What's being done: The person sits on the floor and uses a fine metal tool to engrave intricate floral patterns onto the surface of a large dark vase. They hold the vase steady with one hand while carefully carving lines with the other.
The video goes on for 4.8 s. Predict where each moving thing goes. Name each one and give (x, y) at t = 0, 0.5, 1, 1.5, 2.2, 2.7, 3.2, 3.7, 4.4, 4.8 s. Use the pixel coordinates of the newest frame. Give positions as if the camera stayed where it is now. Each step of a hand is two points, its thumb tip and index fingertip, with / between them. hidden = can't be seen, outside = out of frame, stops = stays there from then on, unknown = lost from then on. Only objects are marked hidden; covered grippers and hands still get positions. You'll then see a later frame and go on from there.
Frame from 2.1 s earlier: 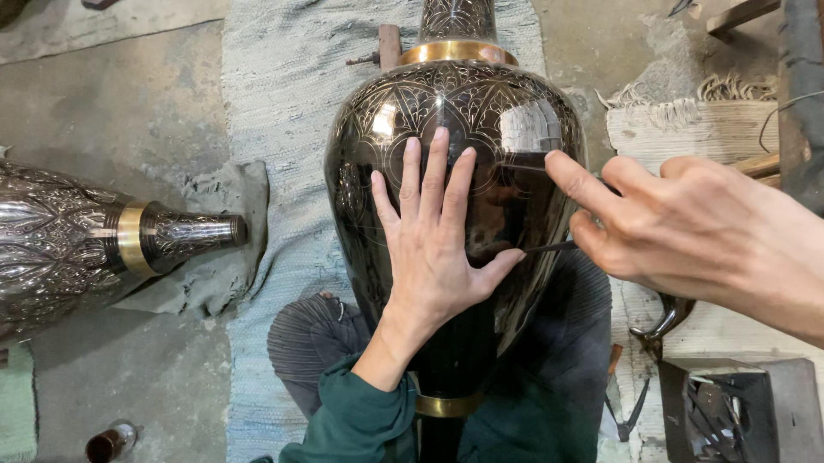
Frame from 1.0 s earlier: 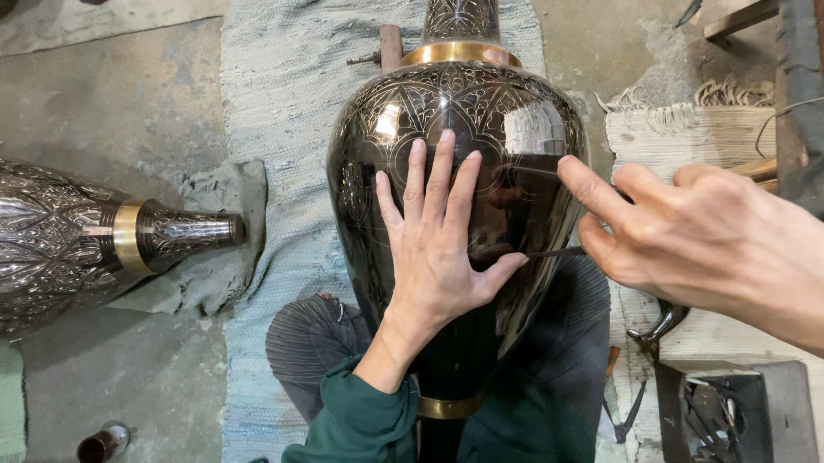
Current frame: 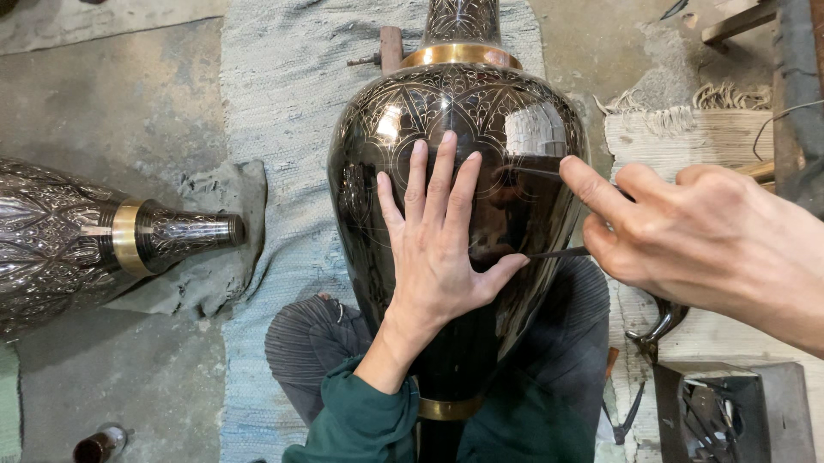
large dark vase with engraved shoulder and brass bands: (455, 224) (453, 225) (450, 230) (454, 223) (455, 221) (452, 224) (446, 226) (437, 231) (439, 239) (446, 231)
metal divider compass: (588, 211) (570, 234) (588, 237) (597, 233) (598, 234) (592, 235) (542, 230) (540, 235) (533, 127) (567, 143)
right hand: (636, 222)/(616, 212) (578, 251)/(597, 232) (560, 279)/(585, 222) (573, 273)/(598, 189) (575, 279)/(597, 201) (570, 276)/(588, 197) (506, 262)/(581, 237) (502, 261)/(581, 238) (492, 105)/(538, 63) (487, 20)/(516, 19)

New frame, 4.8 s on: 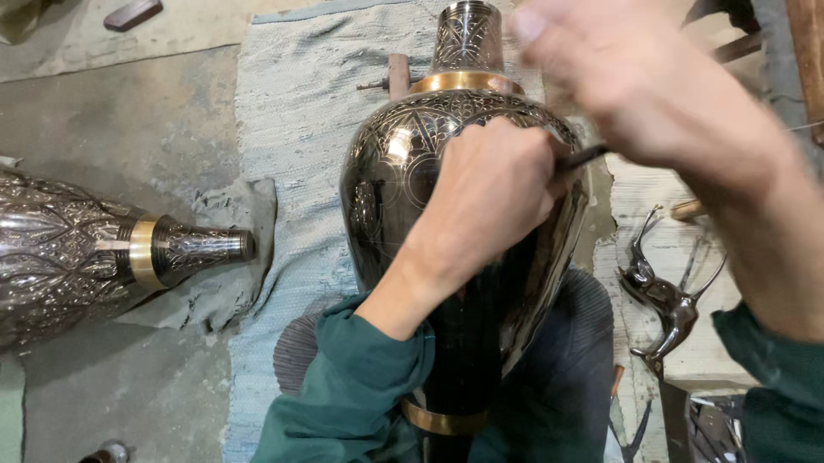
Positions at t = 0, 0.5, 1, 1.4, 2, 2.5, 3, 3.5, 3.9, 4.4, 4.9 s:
large dark vase with engraved shoulder and brass bands: (460, 242) (460, 247) (466, 236) (467, 235) (467, 235) (472, 224) (472, 224) (470, 229) (469, 230) (477, 242) (475, 247)
metal divider compass: (573, 159) (523, 191) (548, 236) (569, 235) (570, 237) (594, 228) (599, 213) (596, 212) (597, 210) (621, 172) (641, 172)
left hand: (568, 169)/(549, 166) (491, 224)/(486, 163) (421, 256)/(385, 185) (417, 257)/(368, 183) (413, 254)/(363, 183) (414, 256)/(363, 182) (415, 254)/(365, 181) (413, 256)/(362, 182) (414, 256)/(363, 183) (385, 247)/(345, 194) (345, 239)/(367, 215)
right hand: (503, 52)/(526, 51) (543, 195)/(550, 180) (511, 266)/(565, 265) (564, 266)/(605, 243) (539, 270)/(571, 186) (582, 269)/(567, 184) (603, 248)/(560, 184) (608, 249)/(557, 179) (614, 251)/(561, 177) (624, 154)/(605, 156) (646, 163)/(617, 159)

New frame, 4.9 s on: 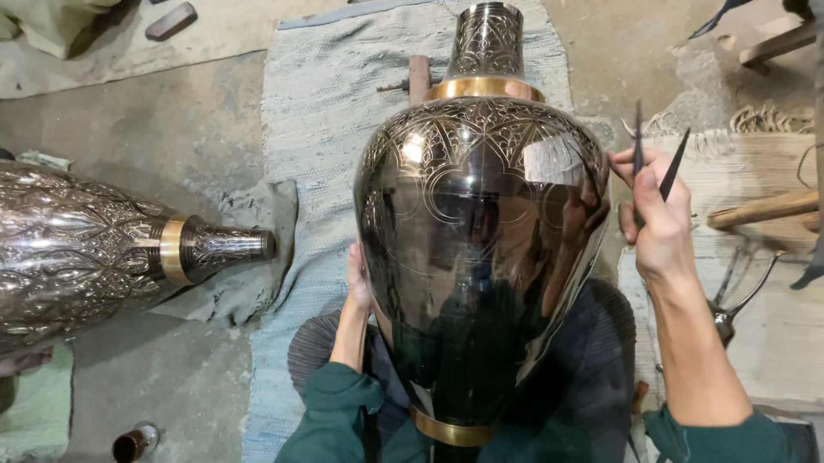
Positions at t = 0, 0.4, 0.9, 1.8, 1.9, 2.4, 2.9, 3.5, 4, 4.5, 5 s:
large dark vase with engraved shoulder and brass bands: (476, 252) (466, 247) (465, 248) (465, 245) (465, 245) (461, 245) (460, 246) (452, 254) (461, 243) stops
metal divider compass: (648, 177) (680, 228) (647, 210) (645, 209) (643, 209) (615, 203) (564, 246) (559, 216) (606, 191) (621, 195) (619, 195)
left hand: (352, 242)/(376, 218) (421, 254)/(397, 226) (536, 270)/(546, 204) (535, 269)/(546, 201) unknown
right hand: (651, 168)/(624, 164) (639, 235)/(650, 182) (612, 229)/(637, 155) (611, 229)/(631, 152) (610, 230)/(630, 152) (602, 230)/(592, 156) (602, 275)/(572, 249) (611, 232)/(562, 209) (609, 219)/(581, 141) (604, 223)/(592, 143) (611, 225)/(593, 138)

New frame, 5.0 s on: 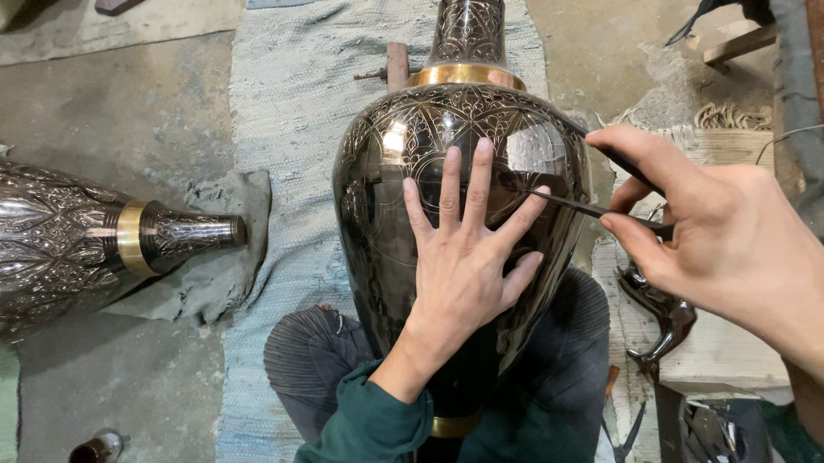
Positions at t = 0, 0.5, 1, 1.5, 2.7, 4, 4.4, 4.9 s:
large dark vase with engraved shoulder and brass bands: (460, 238) (457, 242) (453, 244) (456, 238) (459, 240) (458, 237) (469, 226) (477, 230)
metal divider compass: (621, 197) (562, 239) (561, 239) (605, 184) (543, 202) (596, 233) (597, 225) (602, 229)
left hand: (537, 258)/(547, 190) (433, 272)/(431, 222) (453, 275)/(436, 216) (524, 263)/(528, 213) (455, 261)/(448, 208) (480, 276)/(502, 177) (492, 265)/(526, 168) (522, 272)/(513, 151)
right hand: (611, 226)/(598, 139) (621, 263)/(558, 230) (593, 262)/(554, 233) (609, 214)/(575, 125) (626, 242)/(523, 190) (648, 252)/(616, 232) (633, 225)/(640, 213) (632, 235)/(637, 220)

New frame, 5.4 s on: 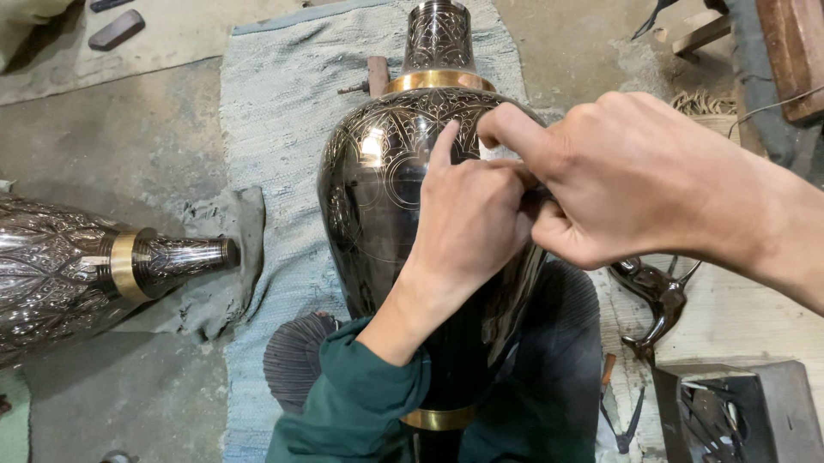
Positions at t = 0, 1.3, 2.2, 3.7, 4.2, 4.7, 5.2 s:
large dark vase with engraved shoulder and brass bands: (440, 242) (436, 243) (434, 243) (442, 224) (441, 230) (455, 243) (449, 246)
metal divider compass: (534, 183) (534, 238) (563, 235) (581, 219) (586, 214) (642, 180) (594, 161)
left hand: (528, 195)/(525, 193) (423, 211)/(429, 121) (420, 213)/(428, 122) (417, 216)/(429, 121) (423, 212)/(429, 119) (374, 233)/(327, 180) (330, 241)/(324, 195)
right hand: (552, 196)/(511, 136) (516, 285)/(516, 253) (582, 261)/(555, 241) (590, 246)/(533, 186) (604, 247)/(534, 183) (613, 209)/(615, 168) (582, 165)/(576, 163)

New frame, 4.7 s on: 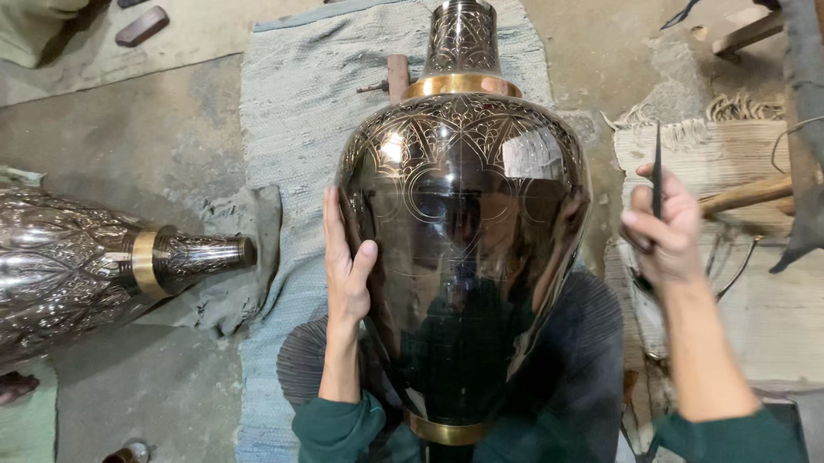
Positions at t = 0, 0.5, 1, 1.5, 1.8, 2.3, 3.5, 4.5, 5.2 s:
large dark vase with engraved shoulder and brass bands: (460, 250) (455, 251) (457, 249) (453, 254) (453, 252) (453, 251) (447, 255) (442, 259) (442, 238)
metal divider compass: (657, 186) (607, 166) (657, 233) (637, 204) (626, 205) (621, 203) (545, 224) (536, 247) (566, 220)
left hand: (377, 239)/(332, 185) (336, 244)/(331, 198) (345, 234)/(331, 205) (521, 261)/(530, 198) (519, 261)/(526, 198) (518, 260)/(527, 198) (420, 278)/(412, 215) (422, 278)/(421, 220) (470, 242)/(504, 172)
right hand: (625, 217)/(628, 173) (593, 170)/(588, 167) (622, 230)/(623, 193) (596, 224)/(624, 144) (590, 227)/(602, 140) (589, 226)/(595, 140) (604, 237)/(542, 215) (561, 268)/(553, 253) (616, 224)/(640, 220)

